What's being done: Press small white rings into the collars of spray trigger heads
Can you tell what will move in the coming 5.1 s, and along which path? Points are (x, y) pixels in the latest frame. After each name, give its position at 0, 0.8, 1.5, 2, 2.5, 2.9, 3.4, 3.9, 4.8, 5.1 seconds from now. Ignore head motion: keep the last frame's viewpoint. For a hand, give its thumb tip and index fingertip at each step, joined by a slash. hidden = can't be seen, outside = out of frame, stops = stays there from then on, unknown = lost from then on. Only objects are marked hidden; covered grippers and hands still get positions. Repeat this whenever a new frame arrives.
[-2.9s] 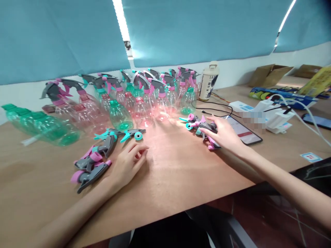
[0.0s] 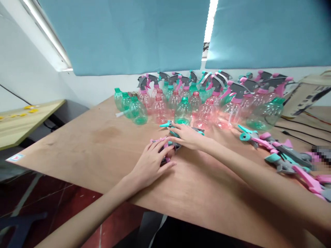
teal and gray spray trigger head: (179, 135) (178, 147) (165, 134) (170, 135) (167, 132) (161, 131) (217, 157) (227, 163) (212, 163) (214, 163)
small white ring: hidden hidden hidden hidden hidden hidden hidden (215, 159) (207, 154) (208, 156)
left hand: (175, 163)/(174, 147) (178, 158)/(178, 148) (158, 134)/(158, 134) (167, 135)/(166, 130) (162, 128)/(161, 127) (153, 122)/(157, 127) (204, 143)/(213, 145) (216, 166)/(215, 155) (213, 161)/(207, 159) (215, 165)/(208, 159)
right hand: (168, 140)/(167, 132) (174, 139)/(176, 133) (178, 145)/(175, 132) (190, 152)/(186, 137) (180, 151)/(178, 134) (177, 150)/(175, 138) (209, 150)/(205, 137) (215, 153)/(207, 160) (215, 161)/(213, 155) (216, 163)/(212, 154)

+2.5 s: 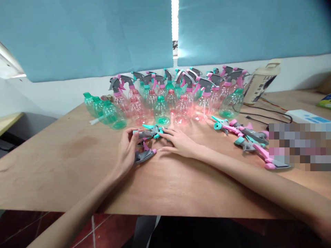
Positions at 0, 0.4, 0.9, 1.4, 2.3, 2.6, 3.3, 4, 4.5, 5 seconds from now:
teal and gray spray trigger head: (144, 135) (136, 135) (189, 151) (199, 152) (188, 153) (189, 152) (185, 144) (180, 139) stops
small white ring: hidden hidden hidden (191, 153) (185, 150) (185, 151) (180, 150) (176, 147) stops
left hand: (138, 132)/(139, 131) (126, 128)/(133, 131) (179, 140)/(187, 140) (192, 160)/(191, 150) (190, 155)/(185, 155) (191, 159)/(186, 154) (182, 153)/(182, 146) (180, 151)/(179, 142) stops
right hand: (160, 152)/(158, 135) (158, 151)/(155, 139) (184, 146)/(181, 134) (190, 147)/(185, 156) (190, 155)/(189, 150) (191, 157)/(188, 149) (179, 145)/(171, 129) (172, 145)/(164, 138) (175, 143)/(167, 140) (173, 148)/(164, 139)

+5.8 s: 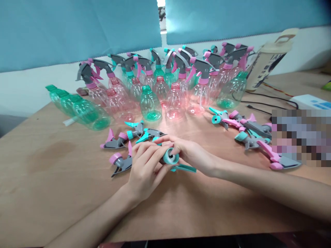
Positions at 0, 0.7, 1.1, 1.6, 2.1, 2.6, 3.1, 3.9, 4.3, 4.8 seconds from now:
small white ring: (171, 156) (170, 155) (174, 158) (169, 154) (168, 156) (174, 159) (178, 163) hidden hidden hidden
left hand: (172, 158)/(173, 150) (172, 160)/(171, 149) (174, 162)/(175, 151) (171, 158)/(171, 147) (171, 159)/(170, 145) (174, 162)/(175, 151) (176, 164)/(178, 157) (175, 164)/(177, 159) (174, 163)/(176, 155) (174, 164)/(176, 158)
right hand: (172, 155)/(157, 145) (166, 154)/(152, 142) (172, 153)/(156, 142) (168, 152)/(155, 145) (164, 156)/(146, 145) (170, 154)/(155, 148) stops

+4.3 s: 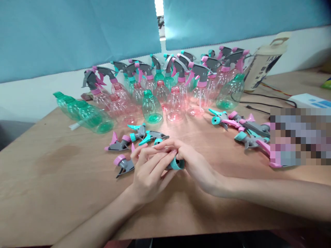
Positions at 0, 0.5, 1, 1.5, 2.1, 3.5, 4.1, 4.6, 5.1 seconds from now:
teal and gray spray trigger head: (176, 163) (178, 165) (178, 165) (175, 164) (177, 164) (168, 155) (168, 154) (163, 152) (162, 156)
small white ring: hidden hidden hidden hidden hidden (166, 153) (165, 150) (161, 148) (162, 153)
left hand: (175, 163)/(177, 155) (175, 164)/(177, 158) (176, 164)/(178, 159) (176, 164)/(176, 157) (171, 163)/(177, 165) (169, 155)/(166, 147) (169, 154)/(168, 144) (167, 152)/(163, 141) (169, 157)/(163, 147)
right hand: (173, 157)/(156, 150) (173, 156)/(157, 151) (171, 158)/(155, 150) (171, 156)/(153, 149) (180, 162)/(158, 145) (164, 151)/(159, 140) (165, 151)/(159, 139) (173, 152)/(170, 162) (170, 155)/(169, 171)

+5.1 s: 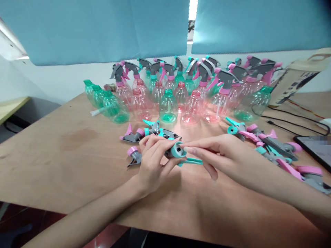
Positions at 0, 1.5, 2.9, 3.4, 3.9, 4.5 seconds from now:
left hand: (185, 156)/(181, 144) (183, 154)/(183, 143) (186, 161)/(187, 150) (180, 154)/(185, 139) (185, 157)/(189, 136) (184, 156)/(181, 137)
right hand: (189, 152)/(184, 168) (192, 158)/(184, 169) (188, 158)/(184, 164) (190, 154)/(182, 157) (191, 154)/(182, 160) (190, 151)/(184, 162)

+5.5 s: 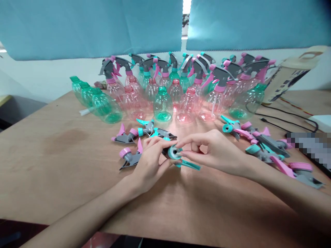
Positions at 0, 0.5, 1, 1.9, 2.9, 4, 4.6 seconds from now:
teal and gray spray trigger head: (175, 156) (177, 156) (176, 156) (175, 155) (180, 163) stops
small white ring: (175, 152) (178, 154) (177, 155) (176, 155) (180, 154) (179, 157) (181, 159)
left hand: (179, 158)/(178, 145) (174, 155)/(179, 146) (176, 156)/(178, 151) (173, 153)/(177, 145) (185, 168)/(182, 149) (186, 167)/(181, 151) (186, 169)/(185, 152)
right hand: (183, 154)/(176, 151) (187, 157)/(182, 152) (187, 158)/(179, 154) (184, 165)/(183, 165) (183, 156)/(195, 167) (188, 156)/(182, 156) (193, 157)/(189, 159)

